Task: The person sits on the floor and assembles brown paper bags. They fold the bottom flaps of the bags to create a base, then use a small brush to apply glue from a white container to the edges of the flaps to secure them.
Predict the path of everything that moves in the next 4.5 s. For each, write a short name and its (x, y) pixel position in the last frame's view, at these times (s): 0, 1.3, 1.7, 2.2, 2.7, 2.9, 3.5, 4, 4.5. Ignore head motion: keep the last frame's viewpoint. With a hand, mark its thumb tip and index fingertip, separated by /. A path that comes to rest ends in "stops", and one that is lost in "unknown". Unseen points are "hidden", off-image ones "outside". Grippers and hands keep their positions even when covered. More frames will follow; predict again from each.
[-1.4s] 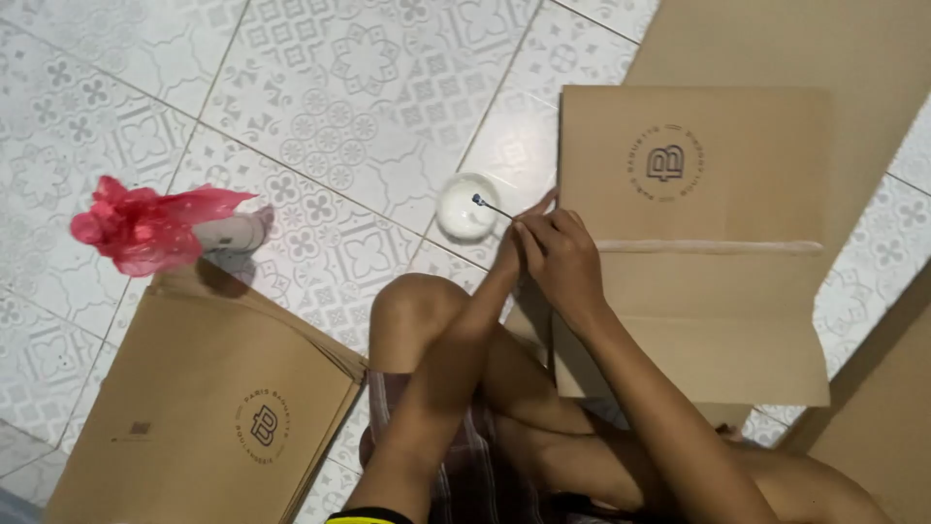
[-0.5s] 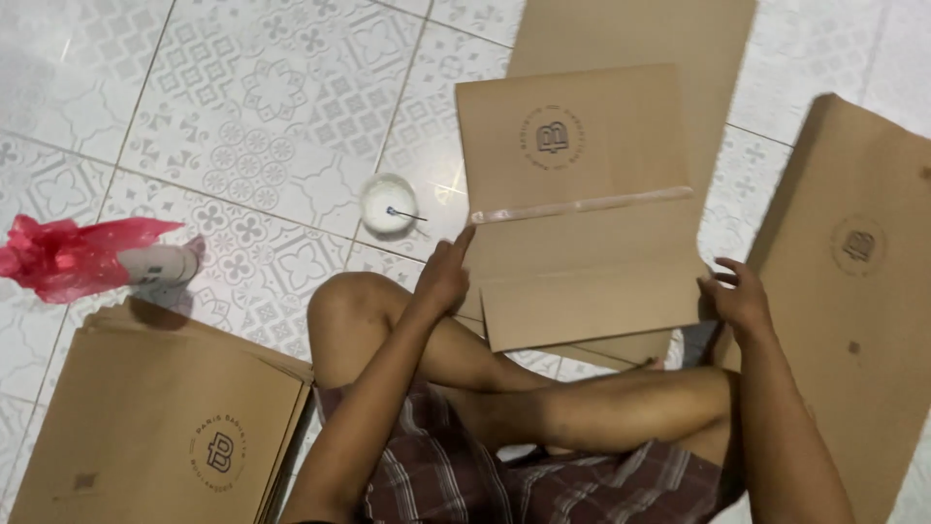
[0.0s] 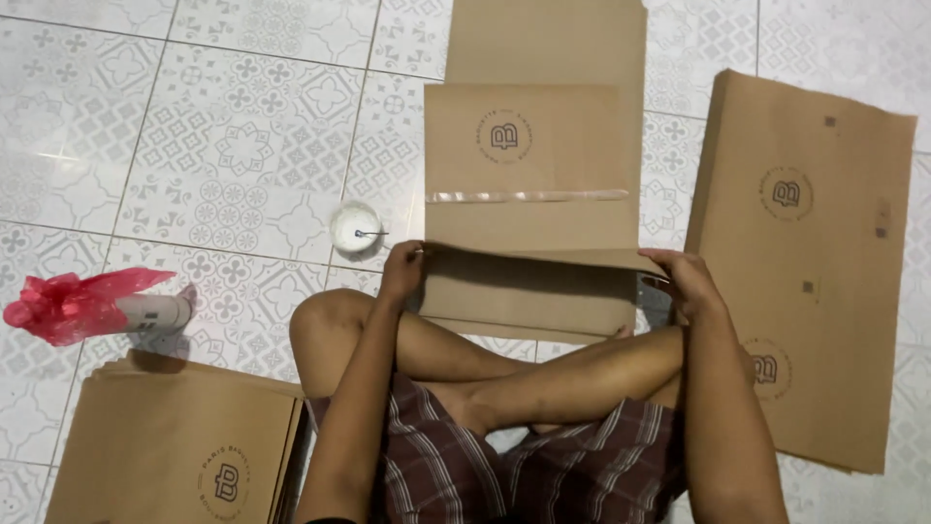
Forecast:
brown paper bag with logo: (529, 189) (521, 163) (522, 164) (522, 163) (523, 162) (523, 163) (532, 164) stops
left hand: (420, 252)/(422, 248) (439, 207)/(418, 192) (433, 204)/(417, 189) (426, 197)/(417, 185) (426, 194)/(417, 186) (426, 196)/(418, 187) stops
right hand: (650, 255)/(642, 248) (591, 210)/(625, 189) (605, 208)/(631, 197) (613, 203)/(626, 196) (619, 205)/(627, 199) (620, 207)/(627, 201) (519, 233)/(528, 201) (510, 240)/(517, 208) (512, 237)/(517, 208)

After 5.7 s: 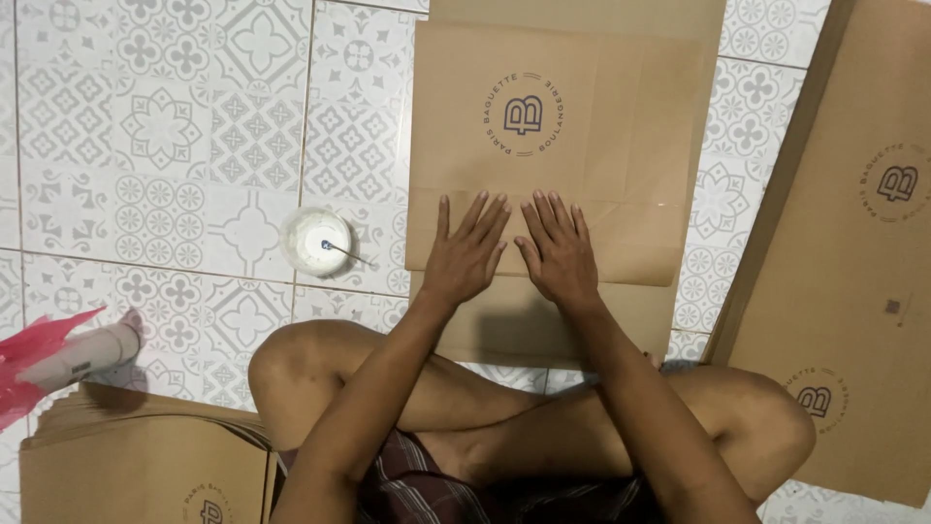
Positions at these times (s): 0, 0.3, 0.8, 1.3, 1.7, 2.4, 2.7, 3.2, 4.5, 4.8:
left hand: (507, 242)/(512, 206) (493, 233)/(495, 196) (421, 200)/(408, 183) (421, 196)/(410, 189) (418, 197)/(409, 190) (417, 198)/(410, 190) (418, 199)/(410, 190) (416, 196)/(410, 191) (415, 199)/(406, 188) (413, 197)/(402, 182)
right hand: (513, 239)/(522, 203) (512, 241)/(523, 203) (512, 239)/(523, 202) (520, 239)/(534, 201) (669, 211)/(682, 208) (673, 205)/(684, 201) (676, 207)/(687, 200) (520, 221)/(545, 183) (587, 228)/(608, 178) (629, 208)/(688, 167)

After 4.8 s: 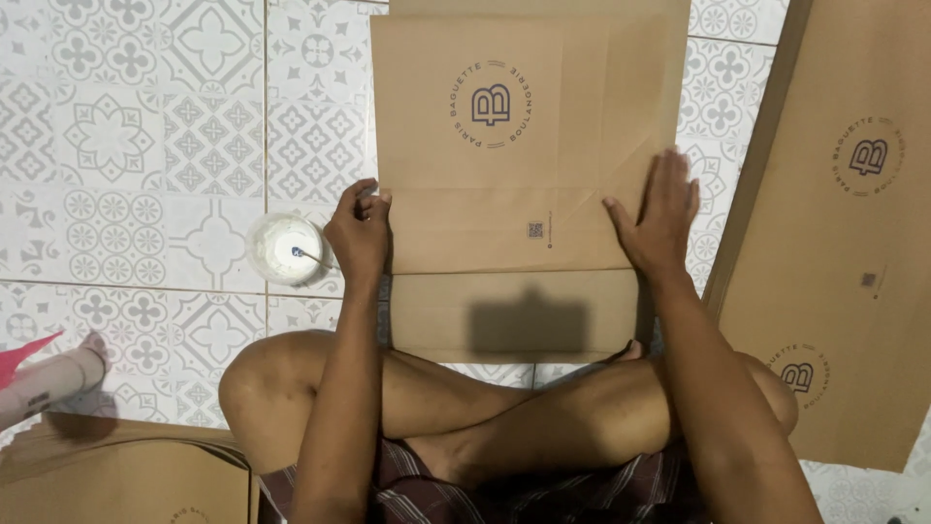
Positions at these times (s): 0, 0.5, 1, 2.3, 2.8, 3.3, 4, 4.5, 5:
left hand: (384, 198)/(372, 183) (389, 197)/(378, 187) (387, 196)/(379, 188) (573, 246)/(582, 205) (567, 243)/(580, 203) (568, 242)/(579, 202) (570, 242)/(579, 203) (536, 240)/(538, 200) (411, 217)/(387, 181)
right hand: (606, 198)/(662, 153) (643, 201)/(660, 191) (651, 196)/(659, 189) (651, 191)/(662, 186) (557, 241)/(575, 194) (628, 216)/(653, 183) (654, 211)/(667, 185) (561, 239)/(577, 199) (561, 238)/(577, 199)

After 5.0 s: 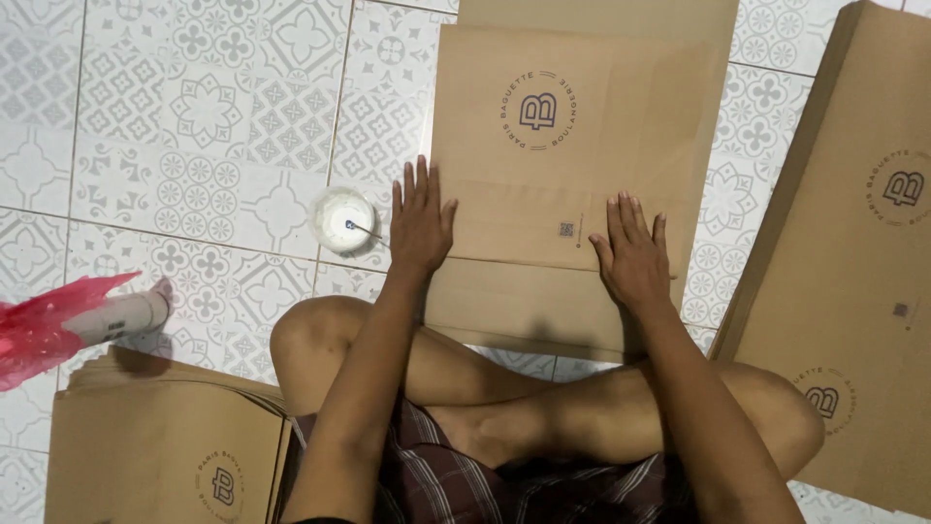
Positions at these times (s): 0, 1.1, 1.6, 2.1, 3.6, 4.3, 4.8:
brown paper bag with logo: (564, 154) (571, 150) (566, 155) (541, 160) (451, 288) outside outside
left hand: (455, 200)/(436, 167) (454, 210)/(422, 182) (488, 255)/(488, 257) (464, 226)/(451, 216) (316, 303)/(318, 236) outside (93, 520)/(18, 521)
right hand: (592, 235)/(610, 200) (678, 230)/(713, 215) (646, 258)/(681, 244) (606, 293)/(595, 304) (633, 353)/(659, 316) outside/(259, 516) (242, 472)/(233, 433)

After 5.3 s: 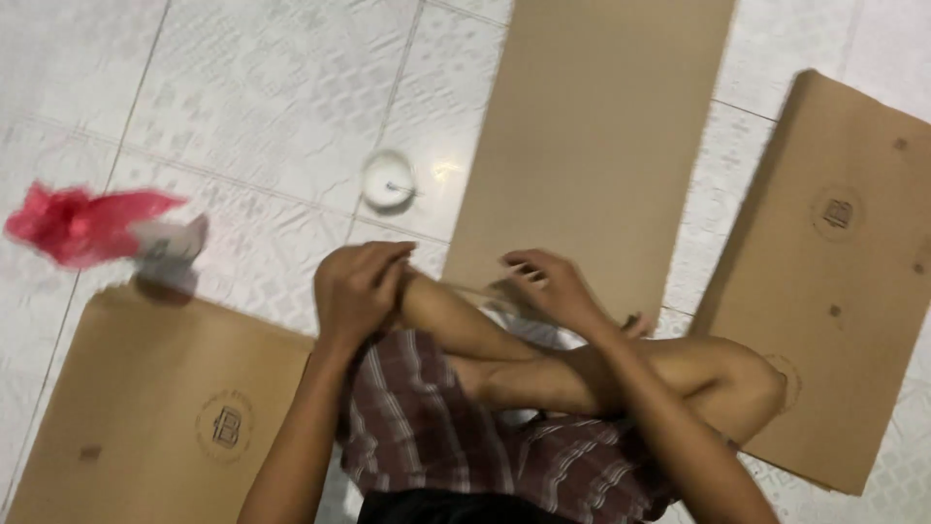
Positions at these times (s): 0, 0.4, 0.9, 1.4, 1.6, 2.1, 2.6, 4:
long brown paper sheet with logo: (596, 131) (601, 138) (585, 143) (579, 126) (580, 123) (611, 80) (664, 50) (676, 257)
left hand: (406, 257)/(413, 251) (488, 196)/(472, 173) (479, 195)/(464, 170) (519, 75)/(489, 65) (536, 16)/(508, 10) outside outside (513, 147)/(532, 117)
right hand: (511, 276)/(504, 256) (685, 218)/(702, 214) (662, 216)/(681, 214) (679, 148)/(690, 149) (709, 96)/(716, 102) (746, 39)/(749, 36) (896, 124)/(912, 114) outside

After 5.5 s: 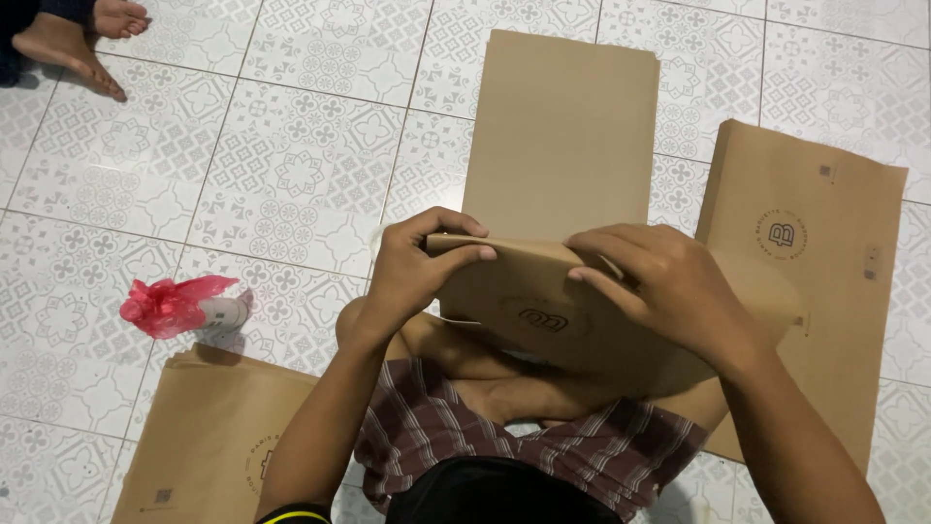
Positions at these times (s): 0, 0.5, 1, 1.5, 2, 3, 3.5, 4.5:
long brown paper sheet with logo: (589, 313) (606, 332) (608, 344) (612, 356) (596, 322) (615, 308) (620, 322) (632, 311)
left hand: (493, 250)/(481, 237) (475, 242)/(472, 244) (535, 256)/(525, 255) (542, 270)/(546, 262) (570, 273)/(573, 264) (599, 272)/(600, 272) (639, 295)/(637, 270) (646, 298)/(646, 290)
right hand: (576, 275)/(575, 248) (587, 272)/(574, 253) (568, 278)/(562, 260) (565, 271)/(556, 265) (584, 292)/(587, 265) (640, 304)/(660, 281) (662, 305)/(672, 289) (697, 328)/(713, 300)

